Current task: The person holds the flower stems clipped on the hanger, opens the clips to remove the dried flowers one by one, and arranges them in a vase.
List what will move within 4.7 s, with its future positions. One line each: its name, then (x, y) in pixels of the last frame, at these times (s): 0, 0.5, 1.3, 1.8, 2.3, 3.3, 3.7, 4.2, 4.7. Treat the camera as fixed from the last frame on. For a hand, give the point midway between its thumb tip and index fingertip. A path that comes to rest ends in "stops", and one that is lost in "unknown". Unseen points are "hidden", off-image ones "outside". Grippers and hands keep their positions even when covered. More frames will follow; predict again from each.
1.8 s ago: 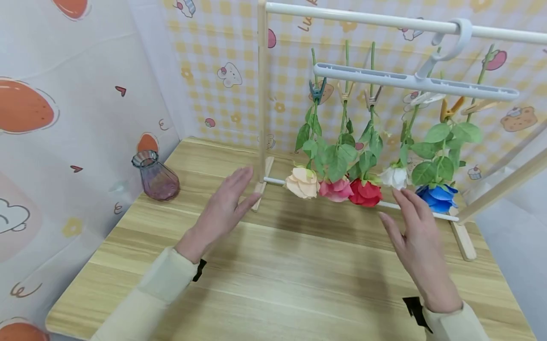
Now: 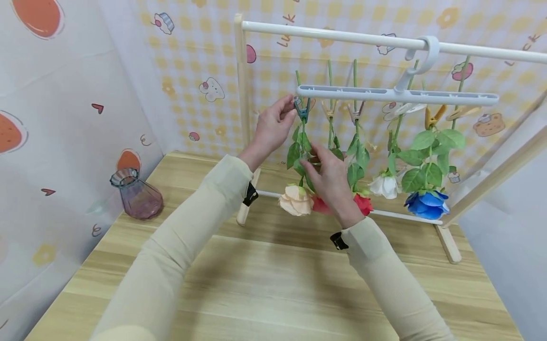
peach rose with leafy stem: (300, 156) (302, 170) (317, 175) (317, 177) (319, 178) (325, 185) (325, 188) (322, 189) (316, 188)
teal clothespin: (302, 109) (305, 123) (311, 133) (312, 137) (312, 141) (311, 140) (310, 134) (303, 123) (299, 115)
left hand: (291, 101) (297, 113) (310, 123) (313, 128) (316, 131) (313, 125) (311, 125) (302, 114) (296, 105)
right hand: (301, 151) (301, 164) (318, 173) (319, 175) (322, 176) (330, 187) (329, 189) (326, 193) (320, 193)

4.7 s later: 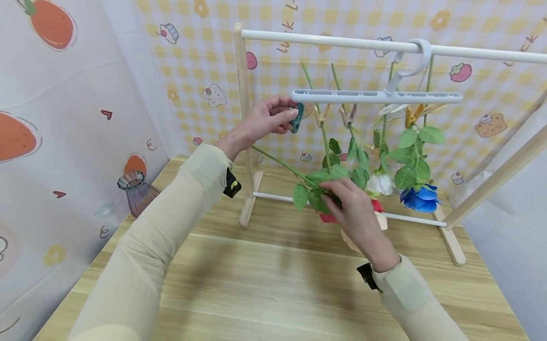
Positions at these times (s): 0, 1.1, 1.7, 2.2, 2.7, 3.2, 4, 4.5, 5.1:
peach rose with leafy stem: (315, 189) (293, 207) (265, 209) (249, 200) (232, 185) (193, 146) (120, 89) (123, 104) (135, 126)
pink rose with leafy stem: (330, 157) (330, 157) (330, 157) (321, 161) stops
left hand: (294, 108) (258, 193) (214, 207) (204, 205) (191, 200) (166, 182) (122, 129) (124, 141) (132, 156)
right hand: (318, 193) (307, 210) (332, 165) (323, 170) (318, 175) (324, 176) stops

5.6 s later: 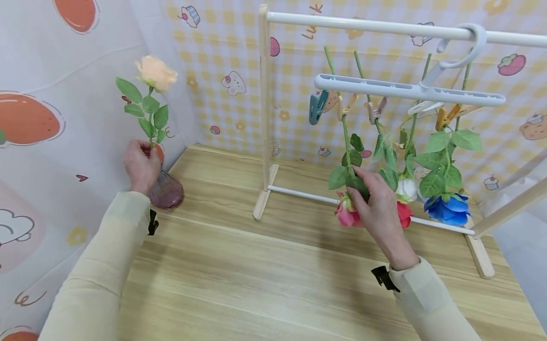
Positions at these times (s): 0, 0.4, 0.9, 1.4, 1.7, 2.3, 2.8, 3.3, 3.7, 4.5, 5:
peach rose with leafy stem: (150, 114) (144, 117) (152, 128) stops
left hand: (144, 147) (141, 146) (143, 156) (141, 158) (158, 160) (295, 160) (337, 113) (344, 103) (345, 101) (351, 101) (351, 104)

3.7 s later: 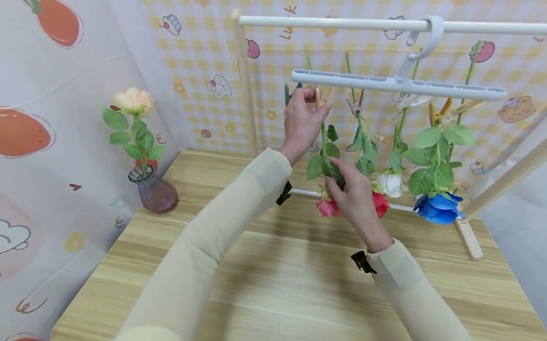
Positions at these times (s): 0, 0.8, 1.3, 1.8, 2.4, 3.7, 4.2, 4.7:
pink rose with leafy stem: (326, 154) (327, 155) (327, 157) (327, 156) (329, 156) (333, 165) (332, 169) (326, 183)
left hand: (321, 96) (328, 96) (328, 99) (328, 97) (329, 98) (319, 91) (315, 108) (303, 165)
right hand: (326, 167) (325, 169) (325, 169) (326, 167) (330, 166) (338, 180) (337, 183) (333, 197)

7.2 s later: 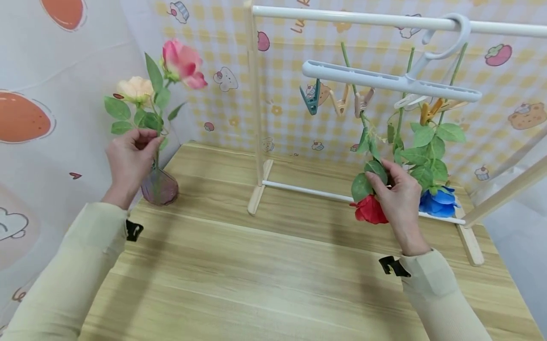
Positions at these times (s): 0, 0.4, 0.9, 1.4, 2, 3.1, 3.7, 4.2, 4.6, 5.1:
pink rose with leafy stem: (162, 97) (136, 67) (138, 69) (160, 107) (160, 119) stops
left hand: (153, 135) (128, 100) (132, 98) (148, 132) (147, 146) (147, 151) (221, 155) (321, 132) (352, 104) (361, 98)

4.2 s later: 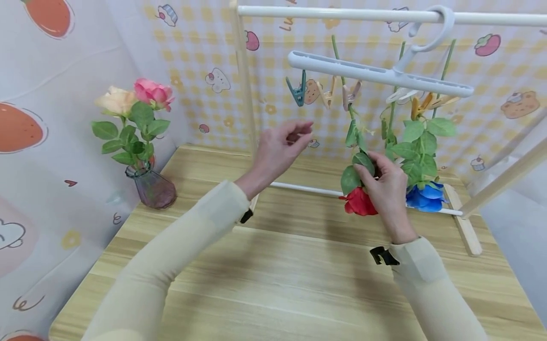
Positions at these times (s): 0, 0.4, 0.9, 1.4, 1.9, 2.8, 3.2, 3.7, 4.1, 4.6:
red rose with leafy stem: (360, 159) (360, 159) (358, 159) (357, 159) (357, 159) (356, 162) (356, 161) (355, 167) (354, 169) (353, 173)
pale blue plastic hanger: (386, 77) (386, 77) (391, 77) (403, 80) (411, 82) (411, 81) (410, 81) (409, 82) (400, 76) (394, 76)
dusty pink clothespin: (350, 95) (350, 95) (352, 95) (357, 93) (362, 91) (364, 90) (364, 89) (359, 91) (356, 87) (353, 95)
left hand: (310, 130) (340, 101) (349, 94) (353, 89) (362, 86) (363, 86) (363, 86) (355, 86) (351, 80) (339, 86)
right hand: (357, 159) (357, 160) (355, 159) (353, 158) (353, 157) (351, 161) (352, 161) (355, 169) (355, 172) (354, 177)

